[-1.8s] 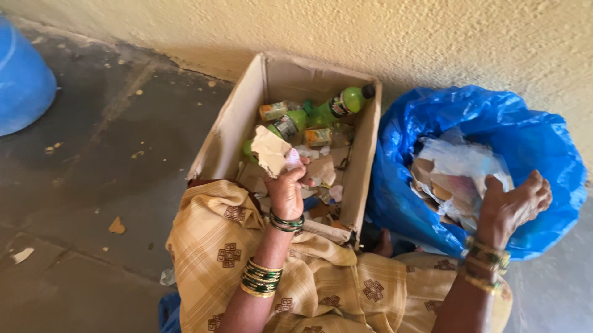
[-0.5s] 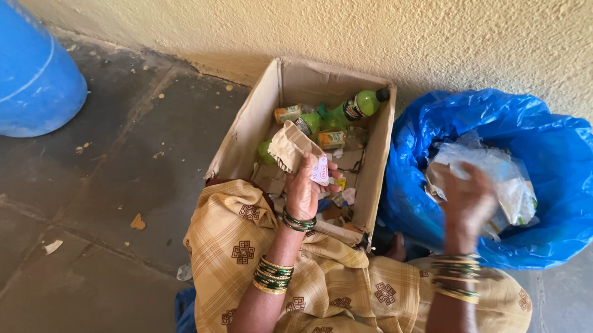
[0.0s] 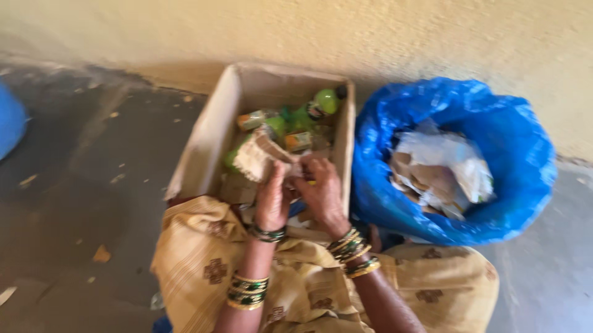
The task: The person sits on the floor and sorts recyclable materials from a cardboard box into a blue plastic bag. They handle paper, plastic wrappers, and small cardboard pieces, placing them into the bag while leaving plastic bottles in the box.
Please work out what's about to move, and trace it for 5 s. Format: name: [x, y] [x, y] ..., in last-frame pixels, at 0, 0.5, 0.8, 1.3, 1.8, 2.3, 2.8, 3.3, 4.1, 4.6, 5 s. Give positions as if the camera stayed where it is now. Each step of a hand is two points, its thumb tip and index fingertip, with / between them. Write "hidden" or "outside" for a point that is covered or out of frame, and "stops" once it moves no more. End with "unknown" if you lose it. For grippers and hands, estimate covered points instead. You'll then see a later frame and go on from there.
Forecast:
cardboard box: [271, 150] [271, 150] [271, 150] [271, 150] [265, 157] [258, 153] [252, 146] [253, 149] [250, 148] stops
large torn cardboard piece: [259, 155] [277, 156] [278, 157] [317, 162] [434, 151] stops
pink paper scrap: [295, 170] [420, 151] [423, 169] stops
left hand: [277, 165]/[290, 160] [289, 167]/[302, 170] [293, 169]/[303, 170] [306, 190]/[308, 173] [206, 157]/[184, 146] [206, 160]/[185, 147] [206, 159]/[184, 145] [207, 158]/[185, 145] [210, 156]/[185, 144] stops
right hand: [296, 177]/[302, 161] [424, 148]/[421, 149] [439, 151]/[457, 145] [335, 174]/[334, 169] [353, 159]/[353, 146] [283, 169]/[278, 157] [294, 185]/[294, 182] [256, 215]/[247, 205] [282, 203]/[262, 180] [295, 225]/[297, 209] [293, 220]/[299, 211]

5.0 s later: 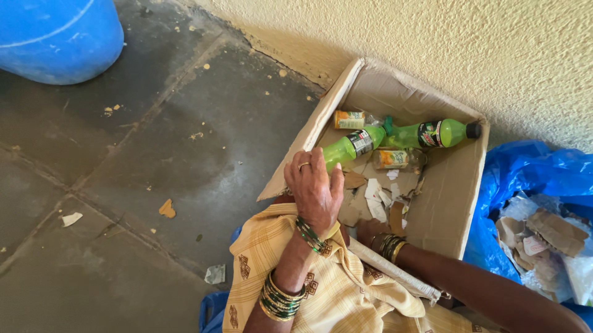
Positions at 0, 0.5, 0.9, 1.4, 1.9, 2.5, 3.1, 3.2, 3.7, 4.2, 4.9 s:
blue plastic strip: hidden hidden [379, 186] [452, 189] [434, 216] [456, 242] [487, 237] [496, 237] [531, 264] [466, 221] outside
handful of paper and cardboard scraps: hidden hidden [402, 215] [434, 203] [434, 199] [422, 215] [412, 214] [413, 214] [414, 216] [416, 221] [418, 220]
left hand: [339, 168]/[319, 146] [339, 167]/[319, 147] [345, 168]/[325, 147] [437, 212]/[425, 185] [439, 213]/[433, 193] [409, 197]/[407, 189] [409, 202]/[407, 190] [409, 204]/[407, 191] [410, 204]/[407, 193] [416, 205]/[412, 193] [416, 202]/[415, 198]
right hand: [359, 239]/[366, 231] [373, 245]/[373, 238] [387, 216]/[391, 209] [426, 195]/[437, 186] [418, 228]/[417, 211] [434, 229]/[431, 211] [489, 226]/[484, 201] [493, 229]/[495, 202] [525, 252]/[531, 240] [447, 223]/[438, 227] outside

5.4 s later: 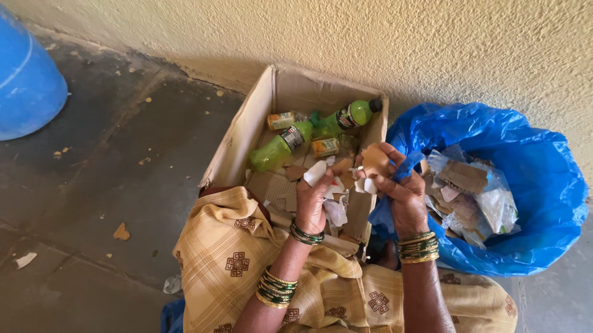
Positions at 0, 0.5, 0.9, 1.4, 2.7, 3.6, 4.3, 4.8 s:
blue plastic strip: [400, 174] [375, 175] [367, 190] [468, 193] [472, 187] stops
left hand: [329, 174]/[331, 169] [333, 174]/[335, 167] [339, 181]/[338, 171] [337, 182]/[334, 174] [336, 178]/[335, 173] [346, 189]/[346, 179] [342, 188]/[333, 163] [339, 182]/[333, 165]
right hand: [377, 179]/[382, 147] [357, 167]/[366, 154] [371, 161]/[369, 158] [508, 172]/[474, 161] [406, 181]/[404, 180] [346, 171]/[346, 165] [387, 179]/[382, 172] [366, 179]/[361, 175]

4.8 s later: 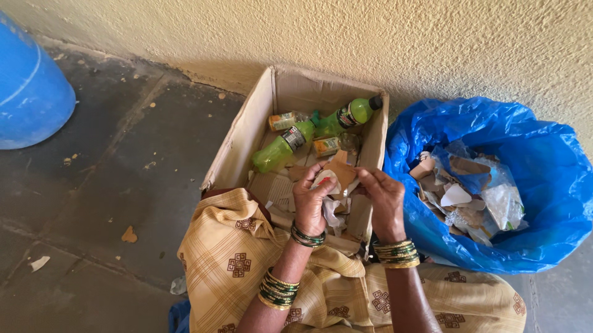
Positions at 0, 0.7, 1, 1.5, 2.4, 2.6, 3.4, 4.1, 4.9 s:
handful of paper and cardboard scraps: [335, 186] [329, 186] [325, 183] [321, 184] [327, 187] [328, 189] [328, 192] [328, 208] [321, 201]
brown cardboard scrap: [341, 171] [335, 167] [331, 165] [328, 168] [335, 166] [349, 165] [476, 184] stops
left hand: [334, 179]/[328, 162] [327, 175]/[320, 163] [324, 174]/[318, 163] [321, 172]/[318, 164] [322, 172]/[322, 166] [319, 171]/[321, 165] [309, 165]/[328, 175] [294, 165]/[322, 174] [284, 170]/[314, 168]
right hand: [361, 175]/[356, 172] [359, 176]/[359, 167] [390, 176]/[392, 161] [484, 162]/[483, 169] [345, 173]/[346, 168] [357, 162]/[357, 164] [401, 173]/[409, 161] [397, 171]/[396, 167] [324, 214]/[329, 206]

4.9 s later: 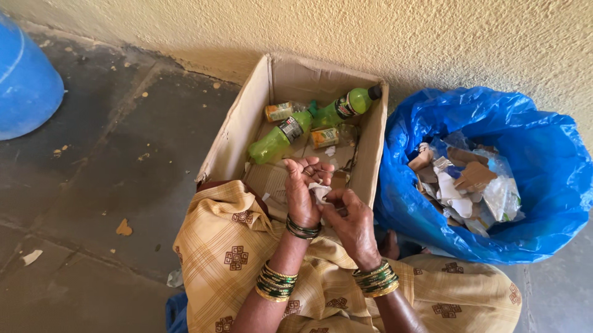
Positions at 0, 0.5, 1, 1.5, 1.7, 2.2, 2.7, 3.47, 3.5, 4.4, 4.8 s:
cardboard box: [299, 148] [299, 148] [297, 143] [289, 138] [286, 139] [283, 142] [282, 142] [289, 144] stops
handful of paper and cardboard scraps: [320, 193] [480, 160] [452, 155] stops
handful of small cardboard bits: hidden hidden hidden hidden hidden hidden hidden hidden hidden [320, 165] [323, 179]
left hand: [284, 162]/[314, 160] [259, 143]/[271, 140] [239, 140]/[231, 133] [245, 141]/[236, 133] [245, 141]/[235, 133] [246, 142]/[235, 134] [249, 143]/[238, 134] [249, 141]/[245, 136] [248, 141]/[244, 136] [322, 165]/[322, 150] [317, 167]/[323, 160]
right hand: [324, 207]/[330, 199] [469, 172]/[475, 169] [326, 172]/[329, 157] [312, 186]/[317, 165] [323, 209]/[330, 202] [309, 231]/[312, 229] [303, 232]/[304, 230] [307, 231]/[307, 229] [309, 230]/[309, 228] [327, 155]/[319, 154] [373, 153]/[349, 154]

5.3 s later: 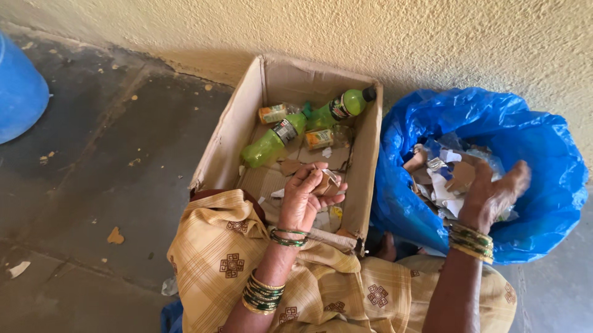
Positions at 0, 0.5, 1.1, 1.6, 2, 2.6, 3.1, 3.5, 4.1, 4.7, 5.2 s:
left hand: [317, 172]/[324, 167] [319, 174]/[326, 168] [308, 168]/[327, 168] [316, 171]/[328, 172] [316, 172]/[325, 173] [313, 172]/[321, 173] [319, 177]/[328, 172] [245, 153]/[237, 142] [243, 153]/[230, 145] [250, 153]/[236, 142] [251, 152]/[236, 143]
right hand: [482, 163]/[513, 159] [344, 187]/[346, 176] [471, 177]/[479, 169] [332, 196]/[336, 171] [348, 194]/[351, 185] [420, 176]/[435, 163] [345, 185]/[348, 178] [449, 165]/[461, 157] [294, 198]/[308, 177] [309, 225]/[315, 219] [303, 229]/[317, 204]

